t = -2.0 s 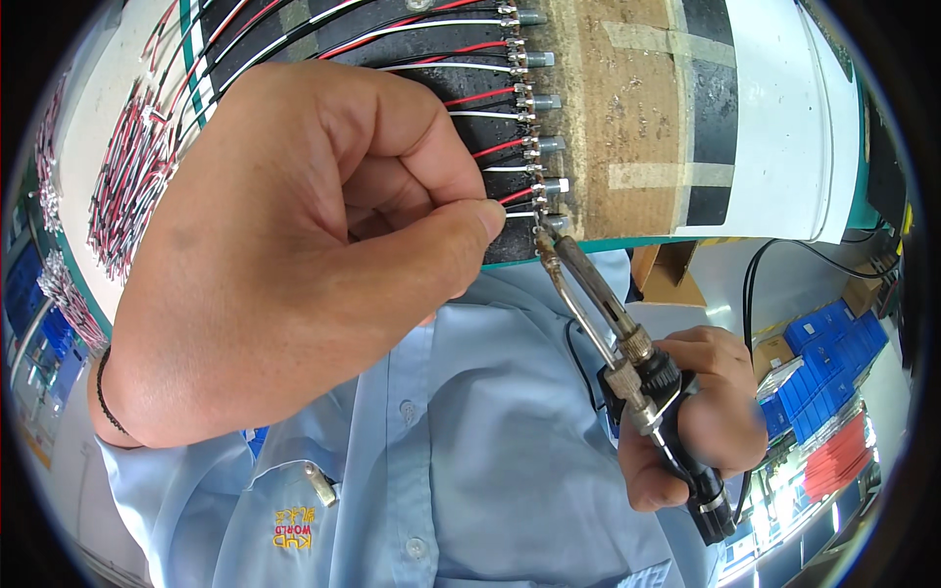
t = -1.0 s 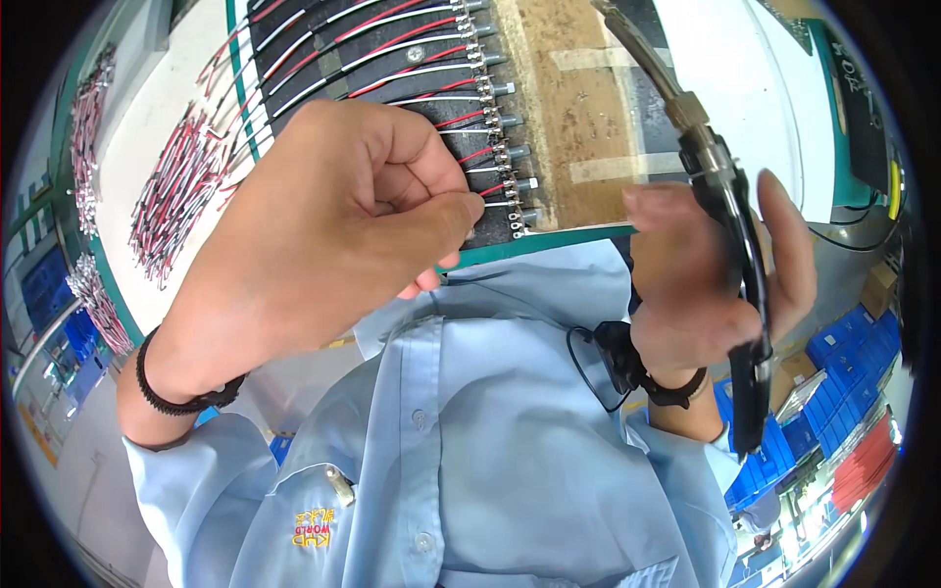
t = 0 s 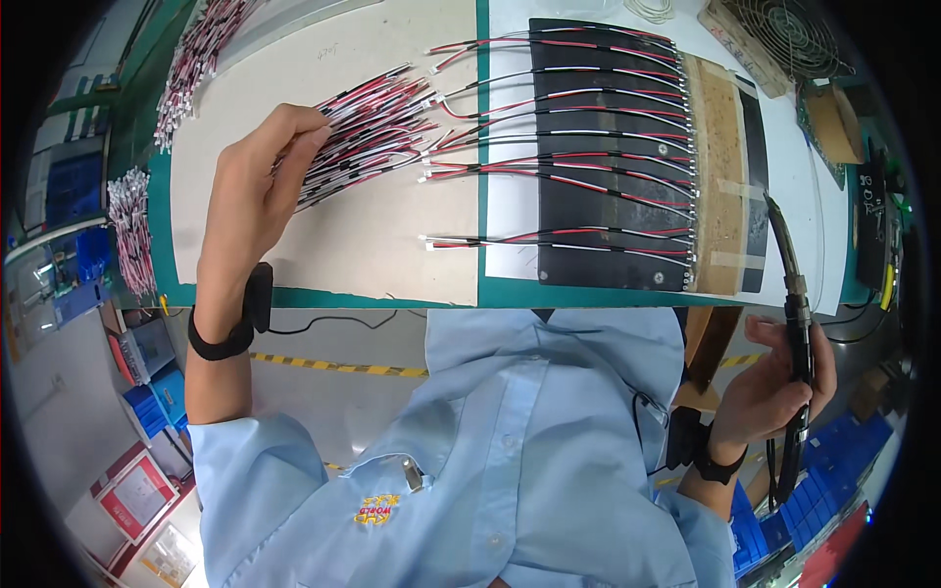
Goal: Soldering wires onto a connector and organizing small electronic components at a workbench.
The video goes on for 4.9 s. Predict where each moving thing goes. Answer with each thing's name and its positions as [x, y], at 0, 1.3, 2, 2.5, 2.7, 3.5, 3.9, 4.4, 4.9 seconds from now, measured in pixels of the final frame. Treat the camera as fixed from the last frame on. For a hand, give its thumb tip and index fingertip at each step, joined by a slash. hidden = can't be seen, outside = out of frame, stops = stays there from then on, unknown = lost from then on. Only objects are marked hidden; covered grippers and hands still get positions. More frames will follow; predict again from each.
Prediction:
soldering iron with solder feeder: [797, 323] [766, 317] [760, 319] [750, 317] [746, 316] [743, 322] [742, 313] [770, 375] [727, 381]
red, white and black wire harness: [321, 129] [691, 352] [684, 349] [676, 357] [671, 357] [677, 351] [679, 337] [664, 282] [664, 285]
left hand: [313, 132]/[318, 122] [676, 355]/[667, 351] [675, 343]/[664, 340] [683, 327]/[670, 339] [681, 328]/[667, 340] [667, 353]/[660, 339] [662, 335]/[651, 324] [659, 275]/[642, 286] [653, 282]/[639, 288]
right hand: [804, 404]/[818, 324] [692, 362]/[757, 315] [693, 369]/[753, 317] [688, 358]/[750, 310] [687, 360]/[740, 315] [684, 358]/[745, 312] [687, 351]/[747, 312] [748, 477]/[794, 383] [725, 477]/[759, 385]

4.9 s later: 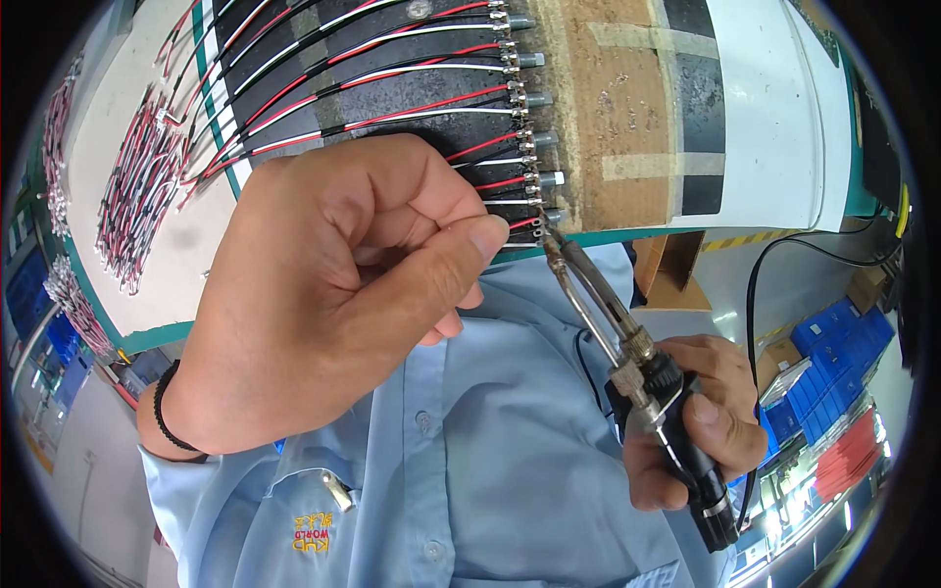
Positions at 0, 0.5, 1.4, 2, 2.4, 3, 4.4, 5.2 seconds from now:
soldering iron with solder feeder: [650, 379] [649, 376] [677, 385] [654, 379] [666, 382] stops
right hand: [633, 521]/[700, 407] [635, 510]/[694, 396] [663, 531]/[728, 406] [643, 515]/[695, 404] [657, 521]/[714, 403] [653, 534]/[711, 417] [659, 531]/[717, 413] [656, 536]/[715, 408]

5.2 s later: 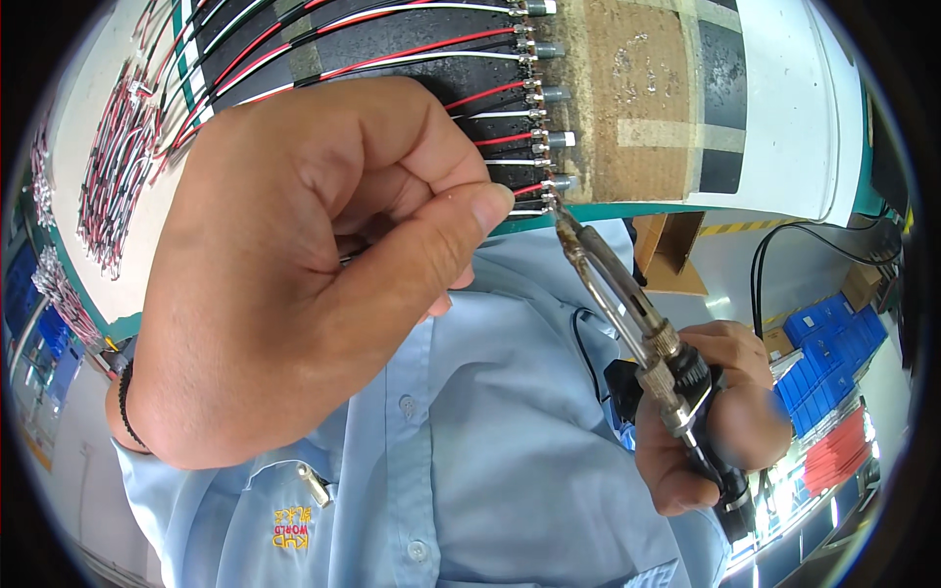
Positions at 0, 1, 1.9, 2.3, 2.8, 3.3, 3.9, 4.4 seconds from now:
soldering iron with solder feeder: [673, 370] [742, 351] hidden hidden hidden hidden hidden hidden
red, white and black wire harness: [519, 200] [505, 206] [473, 172] [498, 184] [353, 228] stops
bunch of wire harnesses with potentiometers: [324, 37] [324, 37] [324, 37] [324, 37] [324, 37] outside [331, 92] [336, 175]
left hand: [495, 191]/[467, 212] [480, 211]/[444, 217] [462, 192]/[432, 206] [465, 200]/[425, 205] unknown
right hand: [659, 536]/[731, 404] [749, 508]/[816, 372] unknown

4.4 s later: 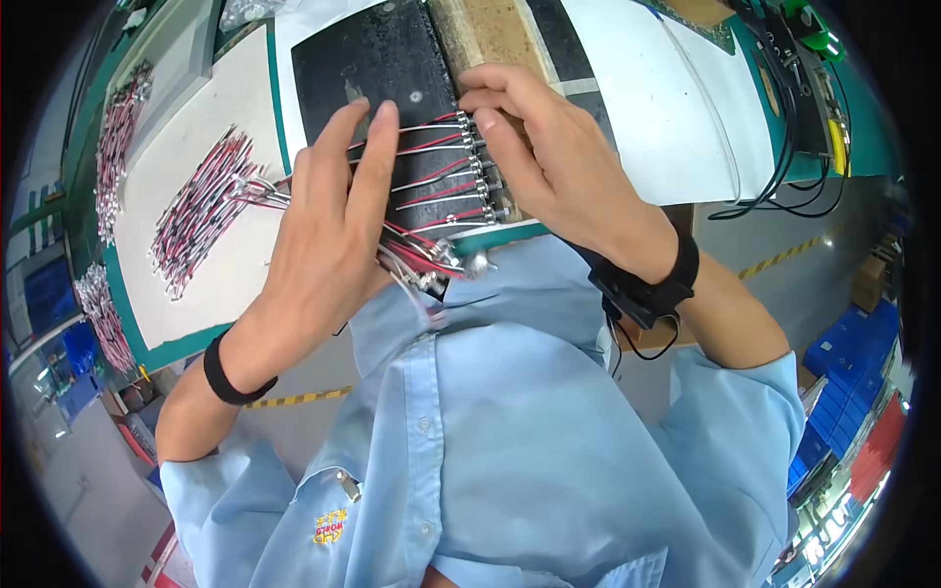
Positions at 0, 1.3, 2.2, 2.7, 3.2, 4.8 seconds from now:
bunch of wire harnesses with potentiometers: [375, 235] [127, 117] hidden hidden hidden hidden
left hand: [388, 233]/[397, 117] [142, 100]/[124, 92] outside outside outside [374, 144]/[408, 160]
right hand: [489, 115]/[474, 76] [443, 136]/[430, 53] outside [344, 6]/outside outside [503, 201]/[493, 158]

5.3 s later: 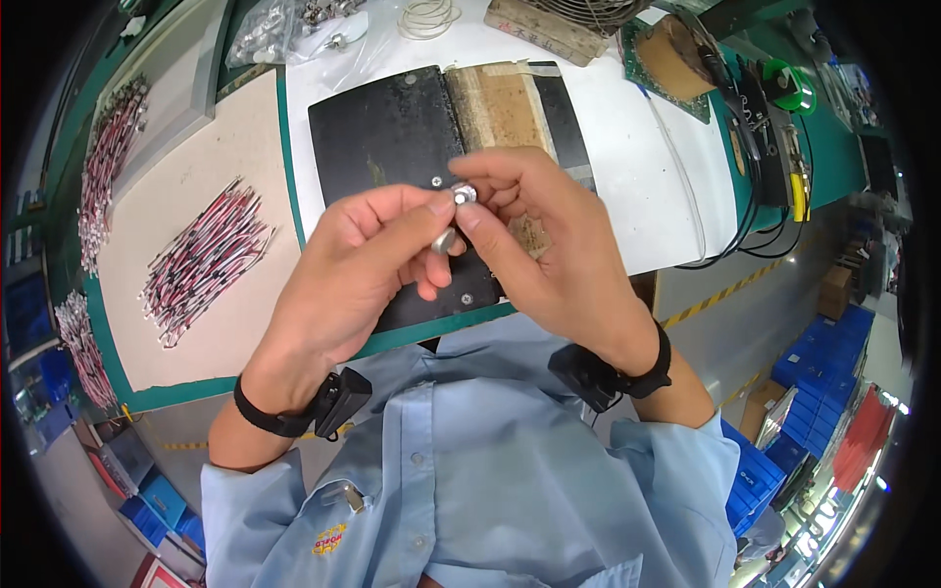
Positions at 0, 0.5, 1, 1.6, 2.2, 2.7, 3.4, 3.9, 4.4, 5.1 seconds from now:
small metal potentiometer: [494, 238] [487, 212] stops
small metal potentiometer: [463, 196] [531, 251] [505, 292] hidden hidden hidden [489, 234] stops
small metal potentiometer: [444, 240] [457, 239] [436, 224] [445, 233] [480, 242] [492, 260] [502, 284] [499, 271] [494, 256] [494, 256]
small metal potentiometer: hidden hidden hidden hidden [445, 274] [452, 285] [423, 252] [437, 247] [516, 302] [498, 276]
left hand: [433, 196]/[456, 217] [465, 201]/[469, 227] [440, 195]/[448, 204] [448, 199]/[458, 215] [461, 219]/[473, 237] [456, 224]/[472, 247] [435, 211]/[445, 219] [430, 204]/[470, 216] [452, 203]/[460, 213] [260, 207]/[284, 184]
right hand: [465, 223]/[456, 185] [510, 267]/[530, 238] [491, 296]/[512, 289] [471, 269]/[479, 193] [469, 255]/[477, 222] [494, 280]/[498, 252] [497, 302]/[509, 279] [446, 267]/[447, 229] [495, 306]/[518, 286] [548, 288]/[555, 237]

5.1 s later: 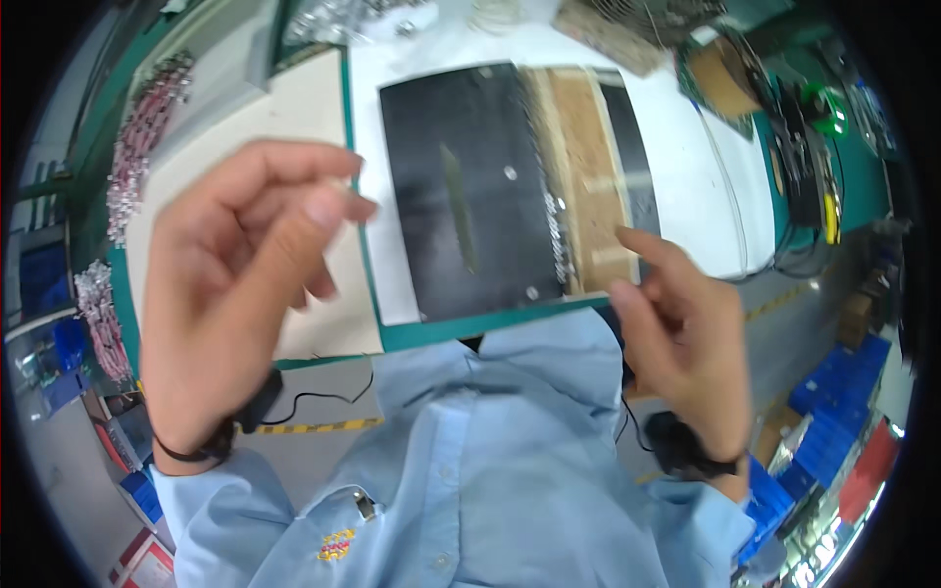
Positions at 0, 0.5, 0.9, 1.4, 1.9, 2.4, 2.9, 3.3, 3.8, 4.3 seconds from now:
small metal potentiometer: hidden hidden hidden [599, 116] [622, 259] [557, 300] [558, 287] [559, 275] [560, 258] [560, 258]
small metal potentiometer: hidden hidden hidden hidden [468, 201] [493, 216] [518, 232] [558, 280] [563, 291] [566, 299]
left hand: [341, 169]/[361, 154] [413, 27]/[415, 9] [399, 26]/[397, 29] [388, 60]/[401, 99] [466, 193]/[468, 193] [506, 191]/[505, 194] [509, 202]/[518, 213] [547, 247]/[554, 261] [557, 324]/[528, 279] [472, 195]/[459, 208]
right hand: [610, 287]/[619, 238] [434, 3]/[421, 1] [437, 14]/[442, 16] [582, 119]/[573, 87] [594, 268]/[612, 232] [544, 313]/[563, 293] [551, 285]/[563, 242] [551, 298]/[564, 256] [546, 365]/[532, 312] [550, 307]/[573, 298]

